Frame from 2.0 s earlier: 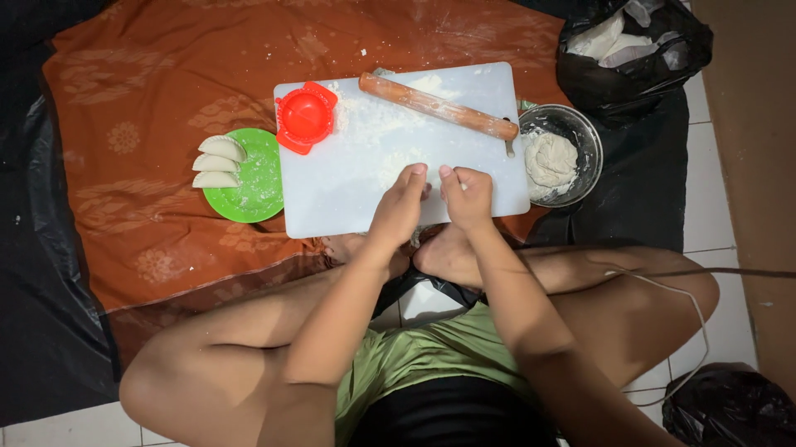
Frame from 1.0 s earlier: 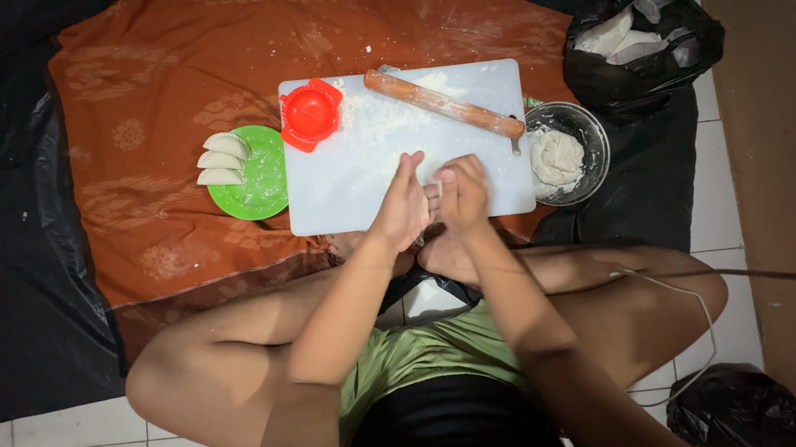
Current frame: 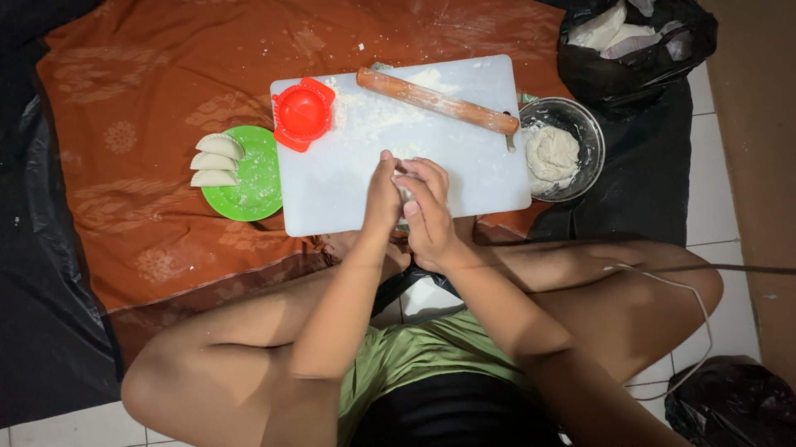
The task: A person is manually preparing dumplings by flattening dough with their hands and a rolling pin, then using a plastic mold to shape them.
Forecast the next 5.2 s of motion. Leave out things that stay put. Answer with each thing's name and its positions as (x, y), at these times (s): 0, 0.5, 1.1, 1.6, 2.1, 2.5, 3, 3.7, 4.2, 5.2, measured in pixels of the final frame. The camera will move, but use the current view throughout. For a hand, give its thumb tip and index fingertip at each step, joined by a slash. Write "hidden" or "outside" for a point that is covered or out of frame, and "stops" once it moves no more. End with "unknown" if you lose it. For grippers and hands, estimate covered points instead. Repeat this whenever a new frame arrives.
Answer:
small white dough ball: (404, 190) (464, 171) (403, 196) (460, 180) (395, 177) (425, 183) (459, 190) (394, 191) (465, 188) (412, 196)
left hand: (385, 152)/(408, 168) (409, 161)/(426, 161) (402, 162)/(408, 194) (433, 166)/(442, 161) (403, 166)/(405, 158) (389, 160)/(407, 178) (416, 162)/(426, 159) (392, 152)/(393, 183) (422, 161)/(419, 154) (387, 154)/(408, 167)
right hand: (413, 201)/(392, 181) (451, 163)/(458, 162) (439, 182)/(421, 169) (438, 160)/(448, 183) (442, 173)/(422, 143) (440, 202)/(405, 178) (466, 152)/(465, 161) (457, 183)/(420, 171) (475, 156)/(465, 194) (436, 201)/(406, 166)

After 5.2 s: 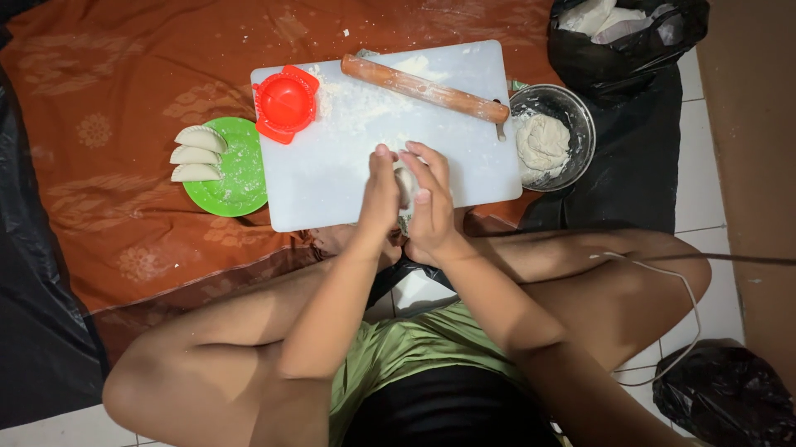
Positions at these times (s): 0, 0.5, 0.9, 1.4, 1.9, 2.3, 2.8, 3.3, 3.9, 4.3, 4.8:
small white dough ball: (404, 186) (408, 176) (411, 168) (424, 170) (437, 173) (459, 167) (387, 168) (412, 195) (454, 177) (376, 172) (396, 190)
left hand: (377, 142)/(399, 156) (422, 159)/(426, 165) (426, 172)/(420, 141) (388, 151)/(388, 171) (387, 155)/(393, 139) (418, 156)/(407, 128) (402, 158)/(389, 138) (395, 150)/(415, 169) (416, 163)/(420, 159) (387, 158)/(380, 140) (365, 150)/(402, 164)
right hand: (429, 191)/(397, 155) (446, 154)/(442, 164) (436, 161)/(427, 157) (414, 192)/(399, 178) (423, 151)/(421, 169) (441, 145)/(459, 152) (447, 158)/(424, 141) (434, 222)/(402, 170) (432, 162)/(448, 167) (446, 170)/(406, 137) (423, 212)/(393, 175)

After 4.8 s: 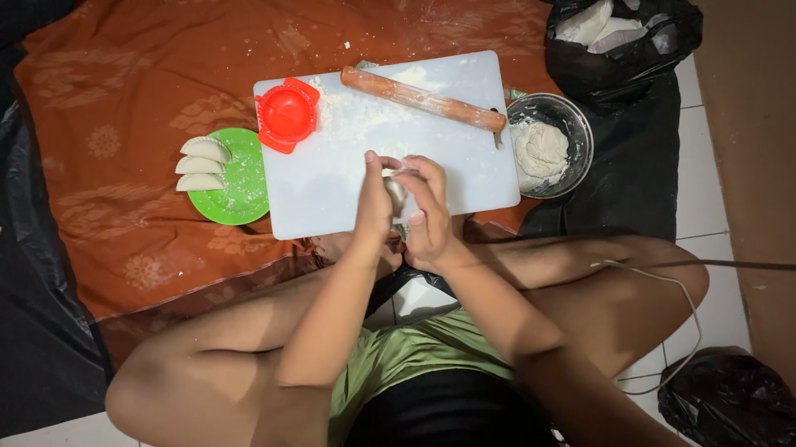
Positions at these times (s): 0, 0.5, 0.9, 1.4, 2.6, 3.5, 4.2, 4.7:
small white dough ball: (394, 192) (463, 168) (435, 169) (397, 169) (380, 187) hidden hidden (458, 184)
left hand: (363, 154)/(401, 167) (367, 157)/(411, 142) (359, 140)/(371, 157) (371, 143)/(398, 150) (362, 147)/(383, 162) (405, 161)/(399, 140) (398, 156)/(392, 152) (424, 164)/(417, 145)
right hand: (420, 214)/(390, 177) (437, 151)/(451, 184) (409, 176)/(387, 148) (412, 168)/(392, 173) (401, 207)/(383, 179) (458, 149)/(420, 138) (433, 171)/(402, 188) (465, 141)/(468, 139)

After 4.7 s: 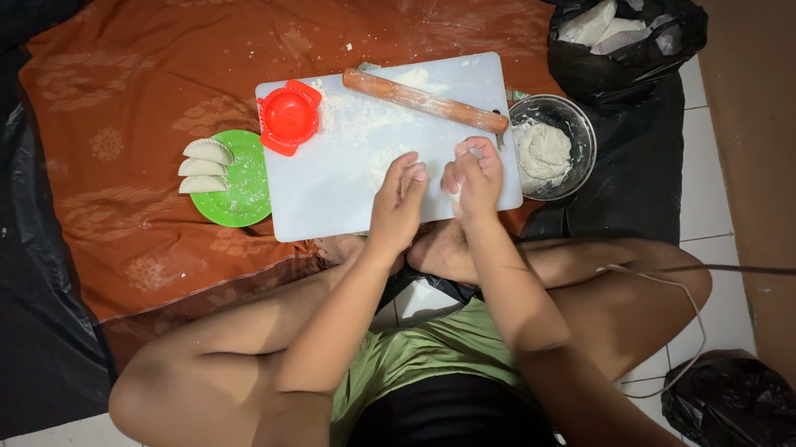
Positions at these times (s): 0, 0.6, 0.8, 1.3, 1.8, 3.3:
small white dough ball: (456, 191) (383, 186) (381, 179) (450, 178) (359, 185) (364, 182)
left hand: (423, 171)/(416, 152) (382, 159)/(391, 169) (397, 162)/(401, 166) (413, 169)/(414, 154) (345, 154)/(357, 173) (338, 158)/(362, 162)
right hand: (463, 148)/(466, 146) (437, 183)/(418, 170) (430, 187)/(405, 167) (426, 165)/(453, 164) (389, 207)/(382, 179) (426, 191)/(394, 170)

